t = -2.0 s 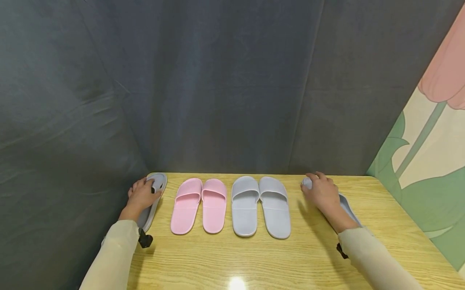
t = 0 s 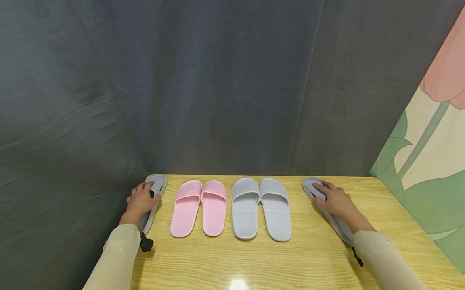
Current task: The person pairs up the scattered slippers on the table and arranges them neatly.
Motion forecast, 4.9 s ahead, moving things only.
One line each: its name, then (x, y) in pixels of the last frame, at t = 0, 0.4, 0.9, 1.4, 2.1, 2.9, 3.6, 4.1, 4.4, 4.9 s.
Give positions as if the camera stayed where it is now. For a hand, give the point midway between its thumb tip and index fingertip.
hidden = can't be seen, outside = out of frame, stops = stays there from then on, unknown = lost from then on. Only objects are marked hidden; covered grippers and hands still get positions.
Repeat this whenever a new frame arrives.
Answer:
thick lavender-gray slipper: (147, 204) (147, 204) (147, 204) (149, 205) (150, 204) (151, 202) (152, 204) (154, 204) (155, 205) (158, 207)
left hand: (161, 189) (162, 189) (161, 188) (162, 188) (163, 185) (164, 183) (165, 182) (167, 182) (168, 183) (171, 184)

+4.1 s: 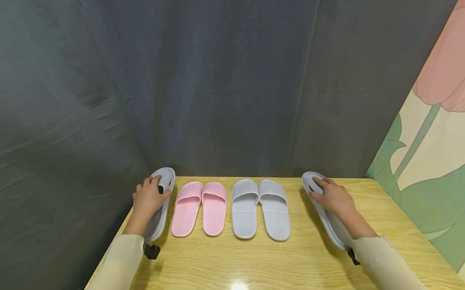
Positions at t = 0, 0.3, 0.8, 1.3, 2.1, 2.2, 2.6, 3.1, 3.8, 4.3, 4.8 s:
thick lavender-gray slipper: (156, 204) (157, 204) (160, 206) (164, 208) (172, 208) (173, 209) (177, 209) (184, 209) (192, 208) (196, 208) (200, 206)
thick lavender-gray slipper: (328, 209) (328, 209) (326, 209) (324, 210) (321, 210) (321, 209) (320, 210) (319, 209) stops
left hand: (169, 183) (170, 183) (173, 184) (177, 185) (184, 186) (185, 186) (189, 186) (196, 186) (204, 186) (208, 185) (212, 183)
right hand: (317, 185) (317, 184) (316, 184) (314, 184) (311, 183) (311, 183) (311, 183) (310, 183) stops

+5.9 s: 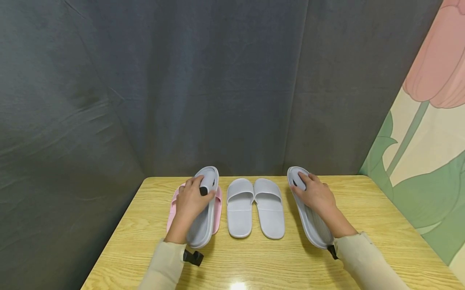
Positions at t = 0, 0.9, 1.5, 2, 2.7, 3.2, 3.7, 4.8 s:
thick lavender-gray slipper: (202, 206) (210, 207) (215, 207) (219, 207) (224, 207) (228, 207) (230, 207) (238, 209)
left hand: (214, 183) (222, 184) (227, 184) (231, 184) (236, 183) (239, 183) (242, 183) (250, 185)

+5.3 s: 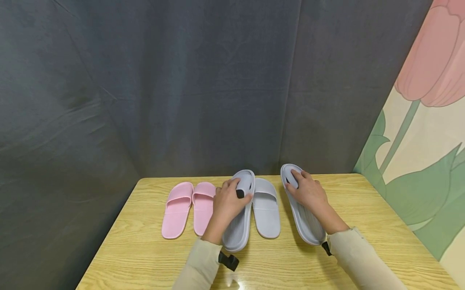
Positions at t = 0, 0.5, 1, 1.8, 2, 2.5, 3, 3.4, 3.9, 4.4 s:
thick lavender-gray slipper: (238, 209) (243, 210) (248, 209) (257, 208) (259, 206) (265, 205) (272, 203) (277, 203) (284, 203) (291, 203)
thick lavender-gray slipper: (303, 204) (303, 204) (305, 204) (308, 205) (309, 205) (310, 205) (313, 204) (317, 205) (321, 204) (326, 205)
left hand: (250, 186) (255, 186) (259, 186) (269, 184) (272, 184) (276, 182) (283, 181) (288, 181) (295, 181) (302, 182)

